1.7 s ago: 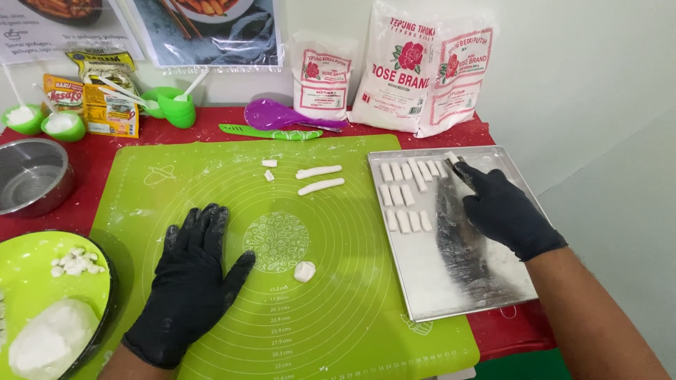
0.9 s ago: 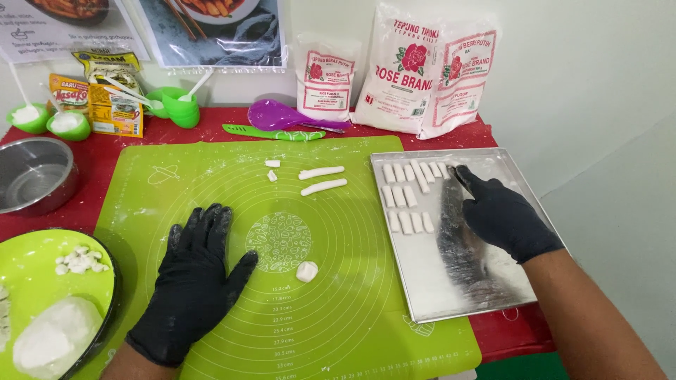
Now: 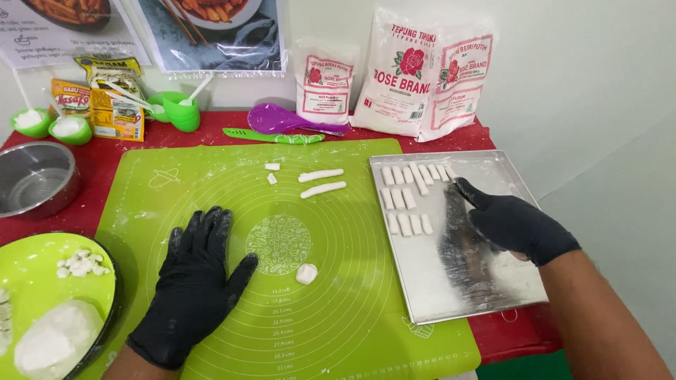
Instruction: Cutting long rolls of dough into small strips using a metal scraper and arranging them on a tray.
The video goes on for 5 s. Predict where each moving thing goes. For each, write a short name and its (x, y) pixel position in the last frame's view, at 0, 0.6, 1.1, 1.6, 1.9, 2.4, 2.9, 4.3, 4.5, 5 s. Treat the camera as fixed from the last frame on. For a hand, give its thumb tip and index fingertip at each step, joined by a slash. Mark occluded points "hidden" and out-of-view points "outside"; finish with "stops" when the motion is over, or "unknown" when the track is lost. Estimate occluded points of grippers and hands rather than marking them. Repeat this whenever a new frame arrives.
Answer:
metal scraper with wooden handle: (462, 191) (490, 170) (472, 156) (466, 157) (483, 145) (358, 182) (261, 227) (270, 247) (276, 252) (288, 277)
dough piece, shaped from ball to roll: (306, 273) (306, 273) (306, 273) (306, 273) (306, 273) (306, 273) (306, 273) hidden (333, 264) (333, 225)
left hand: (251, 262)/(227, 215) (250, 261)/(226, 214) (247, 263)/(223, 215) (247, 264)/(224, 215) (249, 263)/(225, 215) (256, 258)/(233, 217) (246, 164)/(220, 133) (287, 251)/(278, 240) (287, 260)/(285, 241) (302, 271)/(291, 250)
right hand: (475, 211)/(457, 177) (489, 191)/(490, 147) (462, 186)/(461, 159) (458, 178)/(460, 170) (469, 168)/(475, 152) (381, 189)/(365, 169) (274, 231)/(265, 211) (328, 293)/(294, 282) (326, 279)/(309, 257) (331, 239)/(322, 214)

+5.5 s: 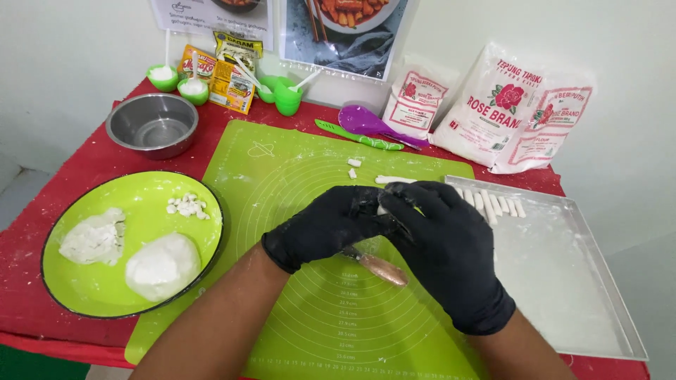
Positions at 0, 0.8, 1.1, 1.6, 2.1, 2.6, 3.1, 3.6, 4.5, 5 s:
metal scraper with wooden handle: (364, 260) (426, 202) (449, 198) (444, 207) (484, 210) (484, 210) (484, 210) (484, 210) (456, 217) (451, 197)
dough piece, shaped from ball to roll: (382, 208) (339, 146) (342, 151) (350, 158) (357, 175) (364, 190) (371, 205) stops
rectangular metal tray: (537, 261) (537, 261) (537, 261) (537, 261) (537, 261) (537, 261) (546, 253) (549, 251) (544, 246) (544, 246)
left hand: (393, 222)/(407, 206) (346, 153)/(345, 130) (353, 152)/(346, 137) (364, 162)/(354, 148) (388, 223)/(397, 189) (381, 222)/(389, 202) (378, 210)/(383, 192) (379, 207)/(384, 194) (380, 210)/(378, 196) (381, 206)/(378, 196)
right hand: (386, 228)/(384, 202) (425, 242)/(424, 199) (432, 231)/(444, 200) (423, 233)/(436, 211) (389, 235)/(376, 206) (394, 236)/(380, 215) (468, 257)/(485, 258) (470, 272)/(485, 273) (427, 242)/(433, 218) (435, 220)/(442, 209)

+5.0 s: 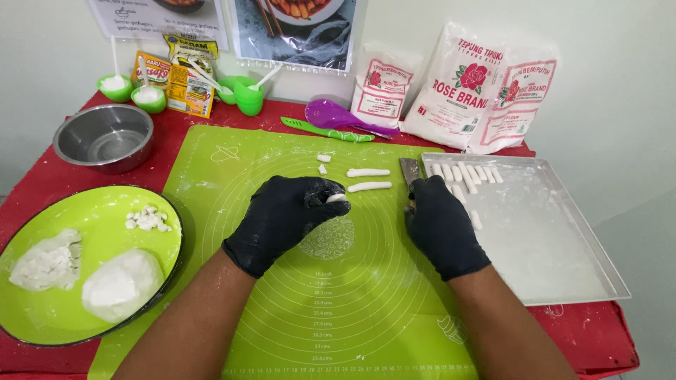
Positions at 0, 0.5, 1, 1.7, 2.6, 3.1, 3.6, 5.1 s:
dough piece, shaped from ball to roll: (337, 198) hidden hidden (358, 220) (330, 242) (317, 252) (321, 248) hidden
left hand: (344, 200)/(341, 189) (350, 206)/(357, 180) (350, 213)/(359, 190) (350, 218)/(355, 201) (347, 208)/(353, 192) (305, 149)/(316, 134) (293, 144)/(300, 124) (320, 316)/(266, 248)
right hand: (409, 208)/(415, 196) (352, 223)/(343, 194) (355, 221)/(356, 203) (354, 229)/(357, 212) (359, 216)/(358, 198) (333, 261)/(309, 247) (329, 256)/(315, 232) (322, 254)/(299, 226)

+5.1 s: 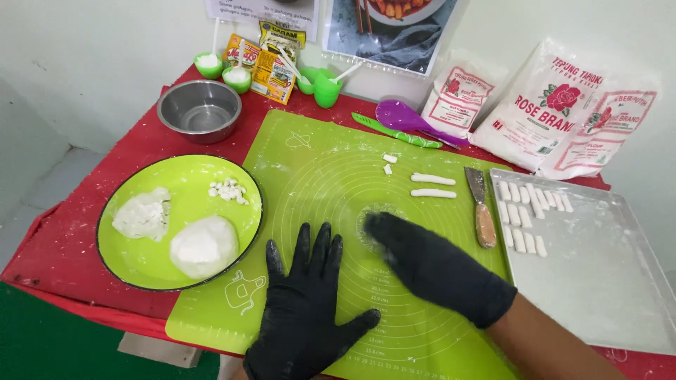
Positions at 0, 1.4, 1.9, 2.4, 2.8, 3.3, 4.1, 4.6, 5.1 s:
dough piece, shaped from ball to roll: hidden (353, 204) (376, 223) (383, 240) (390, 253) (398, 271) hidden hidden (406, 269)
right hand: (385, 253)/(366, 222) (327, 173)/(322, 129) (411, 304)/(401, 262) (355, 256)/(349, 202) (344, 237)/(341, 185) (409, 346)/(397, 278) (316, 177)/(309, 137) (353, 251)/(347, 196) (418, 344)/(410, 275)

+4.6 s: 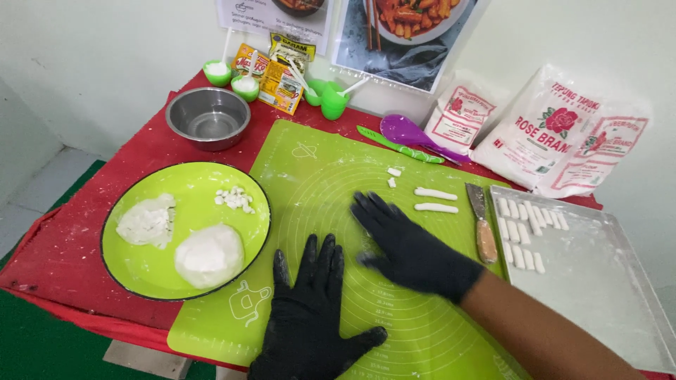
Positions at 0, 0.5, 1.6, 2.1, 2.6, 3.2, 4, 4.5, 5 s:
dough piece, shaped from ball to roll: hidden (413, 282) hidden (419, 286) hidden hidden hidden (358, 209) (358, 225)
right hand: (358, 261)/(353, 206) (424, 357)/(417, 288) (340, 235)/(334, 180) (426, 351)/(421, 295) (336, 252)/(334, 198) (327, 198)/(327, 152) (372, 320)/(374, 254) (312, 161)/(306, 122) (353, 264)/(354, 210)

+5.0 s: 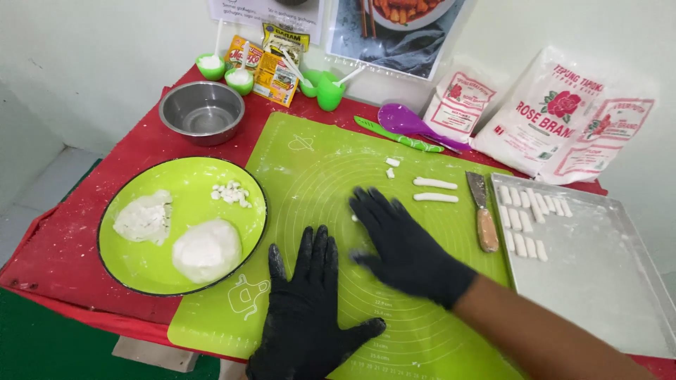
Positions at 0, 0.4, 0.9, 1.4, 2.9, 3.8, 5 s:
dough piece, shaped from ball to roll: (356, 217) (398, 262) (375, 218) (356, 182) (345, 187) hidden (358, 175)
left hand: (384, 322)/(333, 240) (384, 322)/(331, 239) (386, 322)/(334, 241) (386, 323)/(331, 238) (387, 325)/(330, 238) (385, 324)/(332, 239) (378, 318)/(347, 245)
right hand: (352, 256)/(352, 202) (418, 336)/(415, 282) (337, 235)/(339, 182) (315, 122)/(313, 86) (312, 147)/(300, 111) (334, 224)/(333, 177) (467, 230)/(486, 216)

